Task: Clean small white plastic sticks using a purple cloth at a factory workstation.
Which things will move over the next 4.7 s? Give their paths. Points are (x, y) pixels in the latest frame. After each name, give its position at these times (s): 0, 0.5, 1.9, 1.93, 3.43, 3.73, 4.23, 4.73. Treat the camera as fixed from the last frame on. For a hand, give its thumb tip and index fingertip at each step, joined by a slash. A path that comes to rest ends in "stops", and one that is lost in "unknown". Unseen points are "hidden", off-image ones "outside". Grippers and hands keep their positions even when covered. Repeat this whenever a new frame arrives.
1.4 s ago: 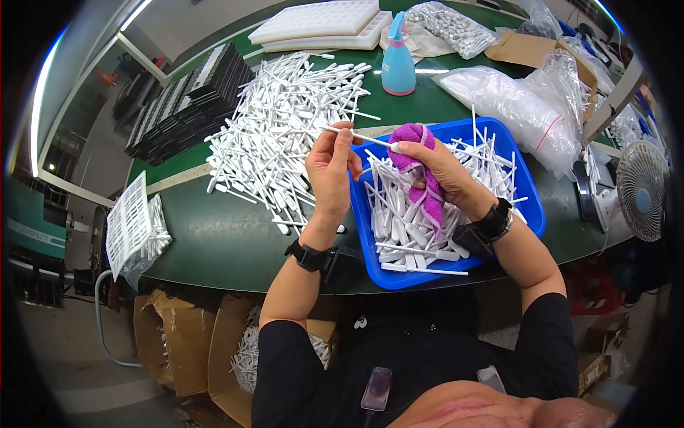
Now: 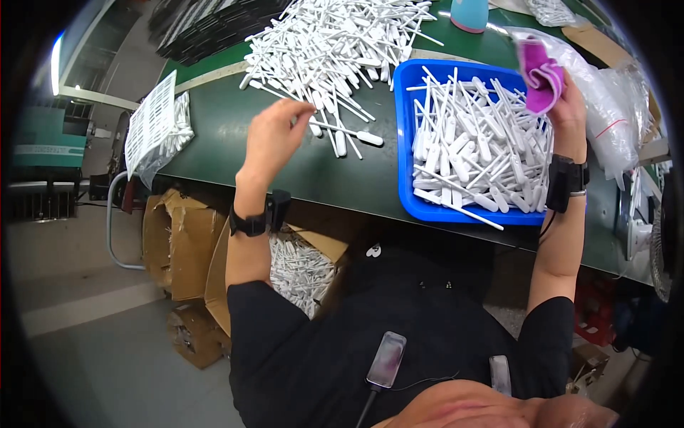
purple cloth: (540, 77) (530, 85) (514, 76) (522, 82) (456, 86) (456, 87) (457, 101) (596, 109)
white plastic stick: (351, 132) (364, 116) (492, 81) (508, 101) (473, 54) (466, 48) (439, 50) hidden
left hand: (308, 114)/(310, 110) (361, 124)/(362, 118) (473, 95)/(475, 112) (478, 102)/(479, 119) (423, 36)/(440, 54) (408, 31)/(427, 47) (349, 8)/(376, 24) (495, 51)/(497, 74)
right hand: (555, 69)/(546, 62) (547, 60)/(533, 55) (545, 56)/(518, 40) (548, 60)/(523, 48) (450, 93)/(444, 95) (451, 96)/(441, 87) (445, 113)/(445, 110) (626, 89)/(599, 73)

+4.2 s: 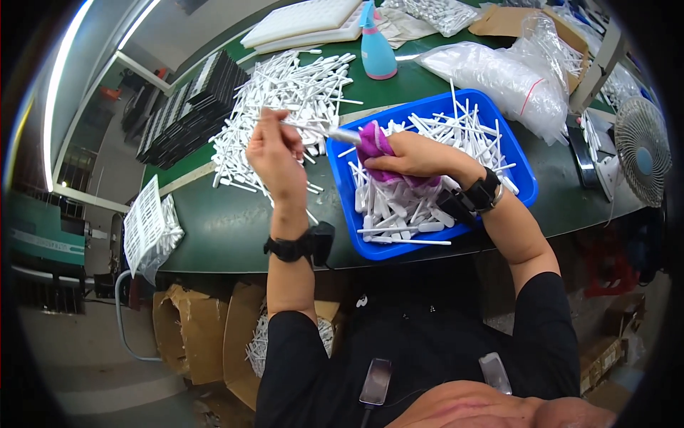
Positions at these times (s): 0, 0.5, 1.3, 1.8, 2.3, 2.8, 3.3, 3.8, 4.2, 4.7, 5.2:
purple cloth: (378, 152) (503, 92) (481, 100) (419, 124) (413, 135) (440, 140) (419, 147) (398, 205) (416, 160) (445, 143) (449, 141)
white plastic stick: hidden hidden (300, 209) (283, 189) (321, 167) (435, 174) (406, 173) (373, 172) (337, 173) hidden hidden
white plastic stick: (406, 241) (406, 241) (406, 241) (406, 241) (406, 241) (406, 241) (406, 241) (406, 241) (406, 241) (406, 241) (427, 226)
left hand: (267, 113)/(291, 118) (392, 95)/(403, 113) (295, 215)/(288, 222) (293, 204)/(299, 203) (320, 183)/(331, 179) (439, 186)/(448, 196) (431, 185)/(431, 183) (353, 156)/(370, 158) (276, 165)/(302, 166) (359, 136)/(362, 143) (423, 237)/(413, 231)
right hand: (369, 166)/(374, 162) (521, 52)/(492, 56) (521, 84)/(498, 81) (454, 84)/(419, 91) (444, 92)/(407, 95) (457, 111)/(426, 117) (433, 112)/(407, 117) (388, 171)/(380, 186) (421, 117)/(402, 136) (452, 105)/(431, 100) (454, 104)/(439, 96)

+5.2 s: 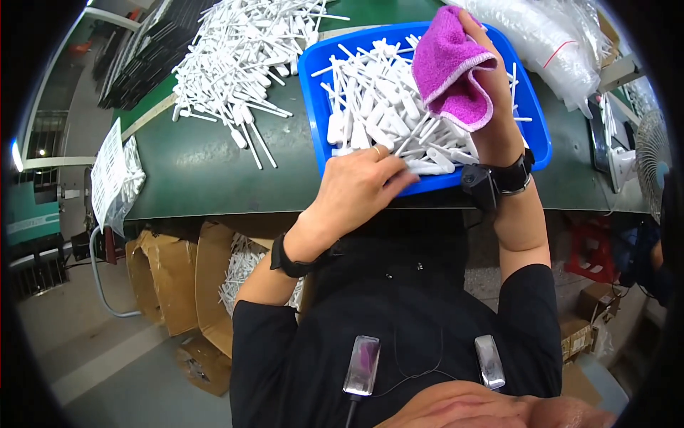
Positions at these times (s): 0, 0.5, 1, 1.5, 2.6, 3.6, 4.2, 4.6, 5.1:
purple cloth: (451, 70) (436, 51) (423, 68) (402, 60) (473, 74) (417, 73) (365, 170) (346, 194) (351, 214)
white plastic stick: (259, 137) (259, 137) (262, 139) (263, 63) (424, 136) hidden hidden hidden (271, 200)
left hand: (406, 181)/(394, 172) (333, 134)/(322, 133) (243, 125)/(246, 117) (262, 92)/(273, 76) (425, 130)/(432, 146) (436, 132)/(445, 134) (269, 109)/(290, 99) (287, 151)/(311, 147) (219, 182)/(257, 180)
right hand: (463, 27)/(443, 15) (462, 24)/(432, 17) (451, 25)/(423, 21) (455, 25)/(423, 18) (454, 97)/(433, 86) (432, 60)/(421, 42) (363, 142)/(357, 153) (347, 183)/(342, 184) (355, 243)/(359, 215)

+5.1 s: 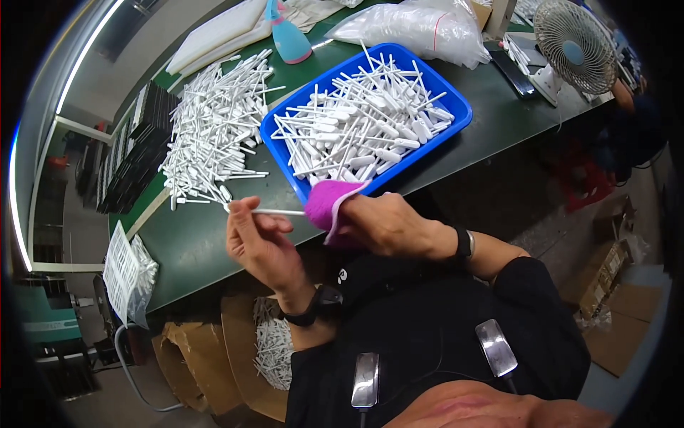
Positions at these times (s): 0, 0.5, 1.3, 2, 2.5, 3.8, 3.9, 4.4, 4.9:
purple cloth: (333, 209) (439, 185) (445, 73) (404, 91) (368, 101) (322, 129) (307, 167) (299, 173) (426, 76)
white plastic stick: (235, 208) (235, 208) (235, 212) (223, 178) (234, 183) (295, 138) (288, 140) (251, 152) hidden
left hand: (233, 207)/(259, 202) (337, 167)/(359, 164) (229, 208)/(229, 203) (239, 203)/(241, 195) (241, 199)/(249, 188) (288, 140)/(298, 145) (270, 132)/(287, 138) (226, 147)/(250, 146) (273, 148)/(288, 143)
right hand: (345, 230)/(340, 208) (465, 163)/(448, 153) (459, 43)/(446, 43) (416, 100)/(414, 84) (389, 131)/(387, 100) (314, 109)/(305, 122) (295, 142)/(292, 152) (304, 168)/(294, 162) (423, 64)/(424, 58)

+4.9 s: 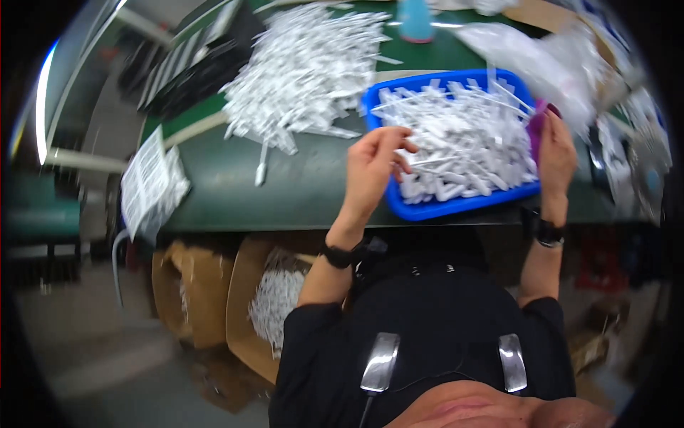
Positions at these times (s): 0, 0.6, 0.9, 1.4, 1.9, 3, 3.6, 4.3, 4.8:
purple cloth: (538, 131) (555, 135) (512, 132) (489, 143) (483, 145) (594, 51) (497, 153) (488, 169) (487, 165)
white plastic stick: (263, 160) (268, 158) (291, 143) (327, 137) (327, 140) hidden hidden hidden hidden
white plastic stick: hidden hidden hidden hidden hidden hidden hidden (249, 131) (298, 139)
left hand: (384, 132)/(397, 132) (269, 176)/(259, 175) (303, 157)/(312, 150) (328, 155)/(340, 147) (330, 158)/(343, 149) (354, 188)/(365, 185) (230, 142)/(220, 139) (255, 141)/(256, 133) (296, 148)/(298, 136)
right hand: (542, 120)/(543, 113) (573, 150)/(559, 128) (522, 148)/(520, 124) (508, 125)/(495, 122) (500, 123)/(486, 119) (607, 41)/(593, 32) (506, 173)/(509, 146) (497, 187)/(493, 161) (503, 141)/(481, 132)

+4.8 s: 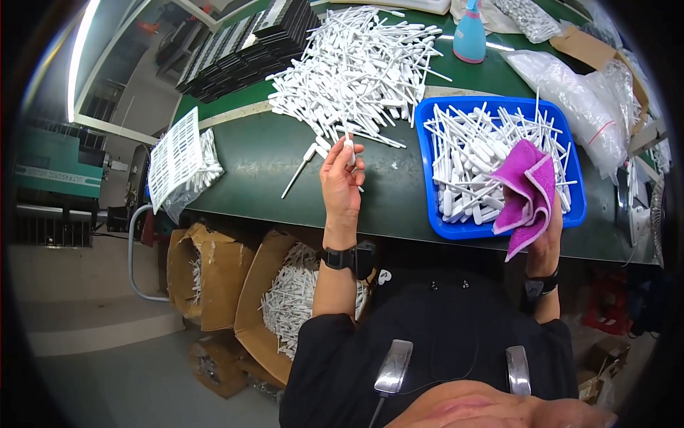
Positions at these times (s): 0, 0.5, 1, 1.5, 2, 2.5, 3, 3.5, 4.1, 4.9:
purple cloth: (526, 195) (486, 182) (487, 176) (477, 221) (537, 179) (577, 174) (446, 187) (474, 196) (476, 175) (520, 185)
white plastic stick: (348, 139) (372, 146) (402, 157) (439, 171) hidden hidden hidden hidden hidden hidden
white plastic stick: (298, 171) (298, 171) (298, 171) (298, 171) (298, 171) (305, 168) hidden hidden (474, 158) (485, 208)
left hand: (345, 148)/(348, 136) (480, 196)/(477, 180) (463, 195)/(463, 187) (405, 144)/(421, 148) (429, 135)/(425, 129) (314, 161)/(305, 153) (445, 201)/(447, 191) (442, 169)/(444, 155) (456, 180)/(453, 177) (469, 211)/(478, 220)
right hand: (544, 174)/(525, 162) (509, 157)/(484, 156) (500, 151)/(478, 148) (480, 207)/(462, 187) (547, 155)/(544, 146) (588, 173)/(586, 158) (461, 157)/(452, 147) (483, 170)/(463, 166) (494, 165)/(477, 155) (536, 172)/(522, 190)

